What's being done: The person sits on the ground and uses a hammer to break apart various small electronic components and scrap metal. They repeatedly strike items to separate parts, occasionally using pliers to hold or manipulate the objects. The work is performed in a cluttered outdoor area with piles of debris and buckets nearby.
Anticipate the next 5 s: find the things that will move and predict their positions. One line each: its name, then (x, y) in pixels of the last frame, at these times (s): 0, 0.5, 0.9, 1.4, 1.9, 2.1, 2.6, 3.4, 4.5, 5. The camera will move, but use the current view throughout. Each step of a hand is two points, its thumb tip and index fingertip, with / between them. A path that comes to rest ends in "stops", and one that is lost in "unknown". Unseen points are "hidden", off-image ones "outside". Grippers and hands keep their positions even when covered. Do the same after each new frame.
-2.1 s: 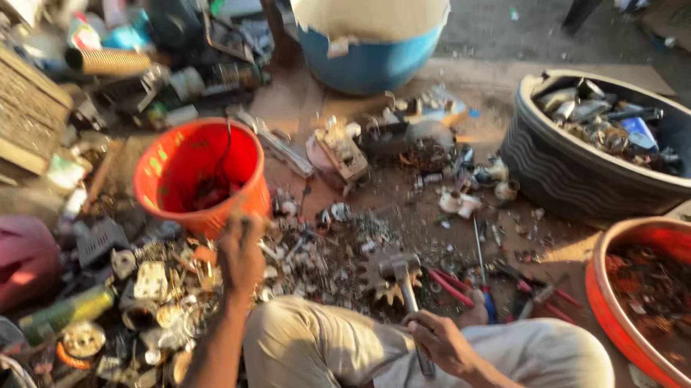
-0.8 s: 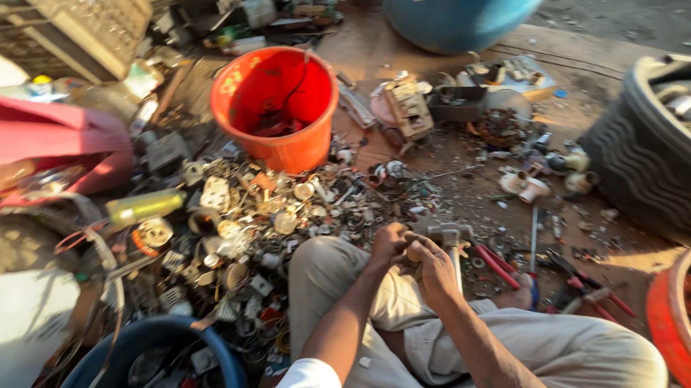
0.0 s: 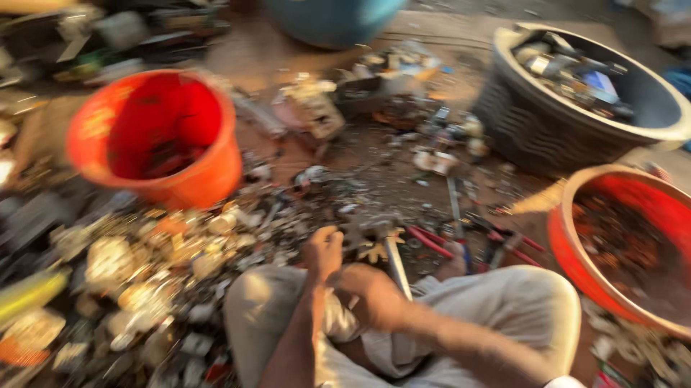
white plastic lamp holder: (443, 163) (443, 163) (443, 163) (447, 165) (394, 199) (368, 221) (381, 253) (384, 259) (369, 260) (374, 262)
white plastic threaded collar: hidden hidden hidden hidden (404, 204) (378, 225) (384, 256) (383, 261) (370, 258) (374, 262)
left hand: (338, 234)/(333, 229) (336, 220)/(331, 217) (337, 227)/(332, 222) (344, 226)/(338, 222) (377, 229)/(372, 209) (365, 222)/(369, 212) (373, 245)/(377, 238) (367, 248)/(370, 244) (354, 244)/(357, 248) (355, 245)/(359, 246)
right hand: (342, 300)/(328, 287) (466, 200)/(467, 196) (453, 204)/(464, 204) (449, 181)/(455, 164) (402, 211)/(394, 206) (381, 233)/(372, 232) (383, 254)/(375, 253) (386, 255)/(379, 260) (379, 264)/(375, 251) (377, 266)/(374, 252)

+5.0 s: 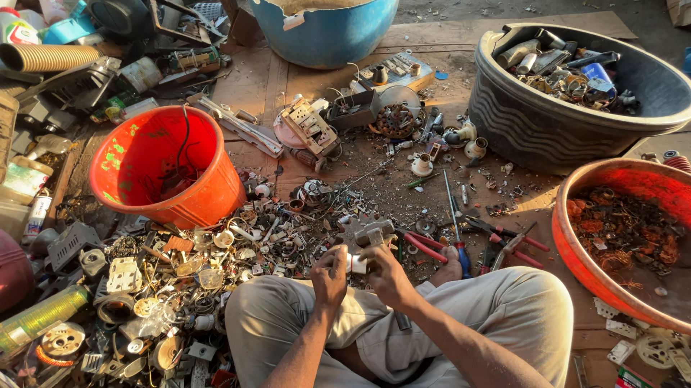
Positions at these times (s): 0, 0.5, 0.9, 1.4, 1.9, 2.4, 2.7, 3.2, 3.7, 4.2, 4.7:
white plastic lamp holder: (353, 263) (351, 262) (351, 262) (336, 257) (348, 264) (391, 235) (393, 241) (381, 235) (390, 218) (84, 329) (40, 386)
white plastic threaded collar: (361, 264) (359, 263) (364, 263) (383, 262) (367, 276) (403, 254) (404, 259) (387, 256) (389, 236) (116, 350) (75, 383)
small orange socket core: hidden hidden (351, 262) (346, 257) (341, 262) (336, 268) (337, 266) (345, 260) (357, 258) (354, 251) (346, 241)
left hand: (341, 249)/(347, 250) (340, 248)/(344, 251) (339, 248)/(344, 250) (324, 243)/(338, 246) (332, 246)/(354, 249) (309, 238)/(344, 241) (310, 238)/(341, 241) (346, 256)/(349, 248) (356, 250)/(354, 252) (350, 252)/(347, 246) (348, 243)/(341, 236)
right hand: (363, 268)/(360, 254) (364, 262)/(358, 259) (363, 269)/(363, 248) (376, 262)/(374, 250) (352, 280)/(358, 251) (408, 244)/(386, 229) (404, 246)/(390, 234) (394, 240)/(376, 236) (391, 223)/(386, 217) (269, 269)/(267, 238) (381, 268)/(382, 280)

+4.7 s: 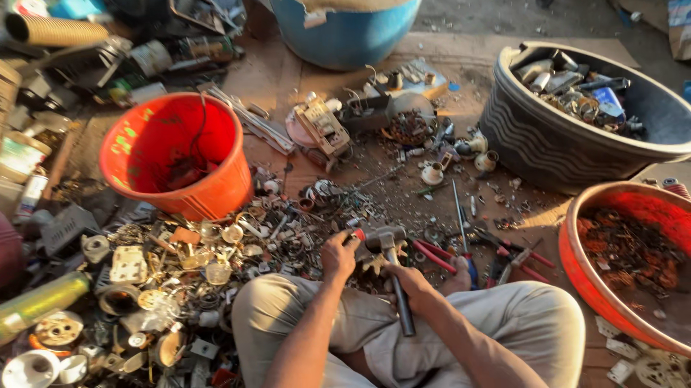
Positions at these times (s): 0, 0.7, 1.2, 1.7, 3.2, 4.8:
metal hammer: (395, 275) (380, 246) (386, 237) (389, 235) (402, 266) (391, 278)
left hand: (358, 239)/(350, 232) (355, 242)/(352, 234) (355, 246)/(352, 235) (356, 243)/(351, 234) (350, 235)/(344, 231) (327, 224)/(326, 226)
right hand: (389, 266)/(389, 278) (379, 261)/(390, 253) (386, 258)/(389, 249) (384, 249)/(395, 248) (394, 262)/(398, 275) (429, 240)/(431, 237)

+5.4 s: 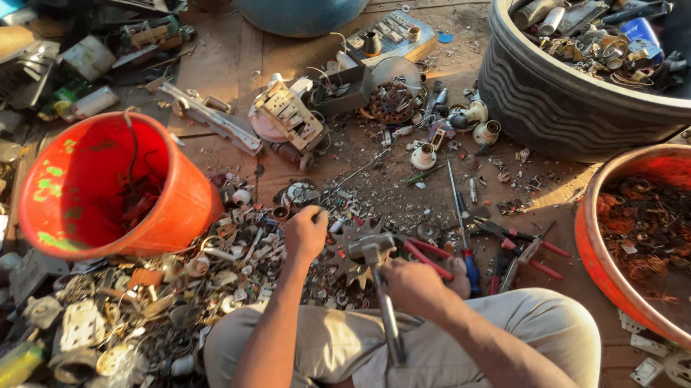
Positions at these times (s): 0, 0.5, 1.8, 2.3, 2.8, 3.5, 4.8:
white lamp holder with brass socket: (423, 157) (429, 155) (368, 305) (386, 306) (379, 289) (364, 286) (354, 277)
left hand: (324, 213)/(323, 212) (419, 172)/(415, 157) (351, 292)/(354, 281) (383, 282)/(377, 276) (359, 254)/(362, 255) (347, 253)/(351, 272) (339, 249)/(349, 266)
right hand: (384, 291)/(388, 270) (382, 298)/(381, 289) (368, 276)/(363, 292) (379, 291)/(376, 291) (383, 274)/(380, 271) (374, 281)/(369, 272) (372, 282)/(367, 263)

